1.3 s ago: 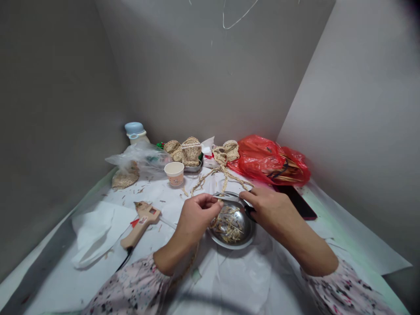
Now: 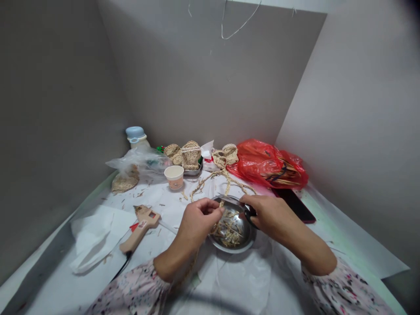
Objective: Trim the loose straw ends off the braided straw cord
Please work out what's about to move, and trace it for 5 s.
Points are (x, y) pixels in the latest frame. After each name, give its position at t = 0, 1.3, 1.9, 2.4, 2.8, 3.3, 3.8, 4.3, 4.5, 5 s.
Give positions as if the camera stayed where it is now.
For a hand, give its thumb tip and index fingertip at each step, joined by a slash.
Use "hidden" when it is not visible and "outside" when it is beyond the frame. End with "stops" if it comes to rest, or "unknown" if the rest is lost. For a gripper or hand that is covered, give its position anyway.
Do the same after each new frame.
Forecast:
black-handled scissors: (243, 207) (262, 185) (256, 184) (246, 219) (244, 216) (244, 217) (244, 216) (247, 218) (248, 218) (250, 209)
right hand: (251, 215)/(243, 209) (245, 186)/(251, 183) (244, 189)/(248, 185) (259, 226)/(250, 219) (259, 223)/(251, 221) (257, 226)/(249, 225) (258, 225)/(250, 224) (260, 225)/(252, 226) (260, 226)/(252, 227) (257, 222)/(253, 215)

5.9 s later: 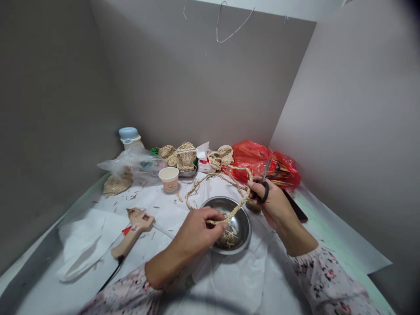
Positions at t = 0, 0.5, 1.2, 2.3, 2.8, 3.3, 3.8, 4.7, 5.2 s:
black-handled scissors: (262, 182) (260, 184) (247, 191) (240, 197) (238, 199) (243, 200) (238, 203) stops
braided straw cord: (231, 215) (239, 223) (225, 208) (216, 204) (220, 206) (210, 202) (212, 203) stops
left hand: (225, 223)/(227, 227) (230, 237)/(232, 240) (226, 222)/(225, 218) (218, 212)/(224, 208) (220, 214)/(228, 205) (214, 206)/(218, 199) (215, 206)/(219, 200) (215, 207)/(220, 206) (215, 209)/(220, 206)
right hand: (249, 182)/(252, 181) (247, 185)/(250, 180) (231, 197)/(234, 187) (226, 204)/(231, 192) (224, 206)/(228, 194) (243, 208)/(236, 198) (246, 208)/(235, 201) (251, 207)/(237, 202) (251, 207)/(237, 203)

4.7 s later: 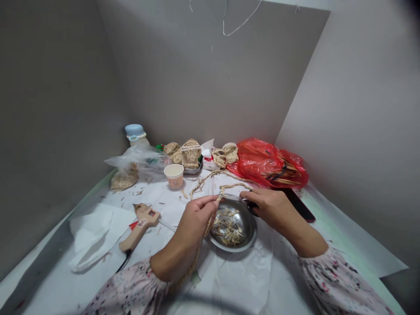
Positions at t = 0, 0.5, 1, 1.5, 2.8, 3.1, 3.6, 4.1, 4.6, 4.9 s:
black-handled scissors: (244, 200) (244, 200) (244, 201) (244, 202) (248, 197) (242, 200) (244, 183) (262, 179) (266, 185) (264, 190)
braided straw cord: (219, 200) (219, 201) (219, 202) (219, 203) (220, 200) (219, 197) (223, 198) (231, 211) (240, 222) (239, 224)
left hand: (221, 204)/(225, 203) (221, 206)/(225, 203) (222, 207)/(226, 205) (223, 206)/(226, 204) (223, 205)/(227, 201) (221, 204)/(227, 199) (225, 209)/(234, 202) (231, 236)/(237, 229) (242, 272)/(246, 264) (245, 262)/(244, 263)
right hand: (256, 204)/(242, 199) (257, 204)/(243, 201) (258, 204)/(245, 203) (258, 204)/(244, 202) (245, 202)/(241, 196) (233, 209)/(233, 202) (231, 187)/(232, 185) (244, 180)/(251, 176) (249, 192)/(254, 185) (248, 196)/(252, 189)

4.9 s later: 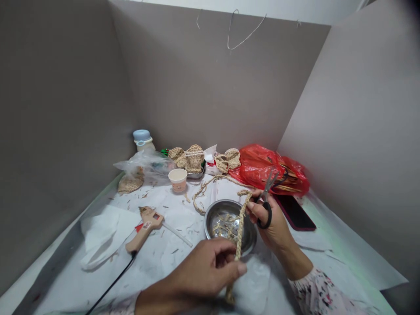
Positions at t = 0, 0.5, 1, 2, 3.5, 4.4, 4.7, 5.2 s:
black-handled scissors: (264, 199) (257, 206) (249, 211) (247, 213) stops
braided straw cord: (240, 231) (233, 211) (224, 211) stops
left hand: (245, 267)/(244, 268) (238, 216)/(239, 213) (228, 212)/(230, 205) (229, 215)/(233, 207) (230, 214)/(231, 210) (231, 215)/(231, 212) stops
right hand: (249, 204)/(254, 197) (245, 206)/(248, 200) (262, 216)/(245, 205) (260, 217)/(244, 208) (257, 221)/(242, 213) stops

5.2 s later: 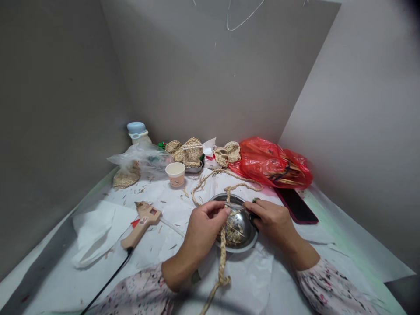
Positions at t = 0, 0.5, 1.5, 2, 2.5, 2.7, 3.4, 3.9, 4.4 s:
black-handled scissors: (246, 209) (251, 209) (259, 221) (259, 222) (257, 225) (257, 226) (259, 228) (264, 216) (254, 218)
braided straw cord: (227, 206) (227, 206) (231, 207) (233, 208) (235, 208) (235, 208) (235, 211) (226, 208) (218, 201)
left hand: (231, 210)/(230, 208) (229, 211)/(230, 208) (223, 213)/(230, 211) (225, 216)/(229, 218) (226, 217)/(230, 223) (226, 217)/(230, 222) (229, 219)/(231, 224) (228, 214)/(226, 208) (220, 204)/(220, 205)
right hand: (259, 215)/(245, 208) (259, 213)/(246, 205) (269, 229)/(255, 227) (271, 233)/(260, 231) (265, 236)/(259, 234) (263, 236)/(259, 236) (266, 237)/(261, 238) (265, 225)/(260, 216) (259, 228)/(255, 222)

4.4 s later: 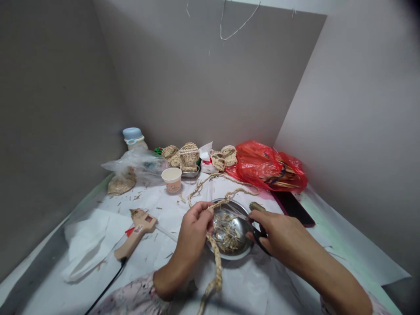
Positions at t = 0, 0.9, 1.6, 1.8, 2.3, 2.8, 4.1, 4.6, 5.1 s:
black-handled scissors: (251, 223) (247, 220) (246, 221) (246, 221) (247, 221) (258, 205) (254, 228) (250, 225) (248, 226)
braided straw cord: (214, 207) (218, 208) (218, 208) (218, 208) (218, 209) (226, 215) (228, 216) (228, 211) (228, 212)
left hand: (216, 210)/(216, 211) (217, 211)/(220, 210) (217, 212)/(220, 208) (217, 213)/(220, 208) (217, 213)/(220, 208) (227, 221)/(232, 217) (230, 222)/(228, 226) (227, 219)/(224, 226) (227, 221)/(223, 226)
right hand: (255, 234)/(252, 227) (254, 230)/(248, 226) (250, 231)/(246, 229) (250, 231)/(246, 230) (250, 230)/(248, 230) (246, 207)/(246, 210) (258, 235)/(253, 226) (265, 233)/(255, 230) (266, 233)/(255, 232)

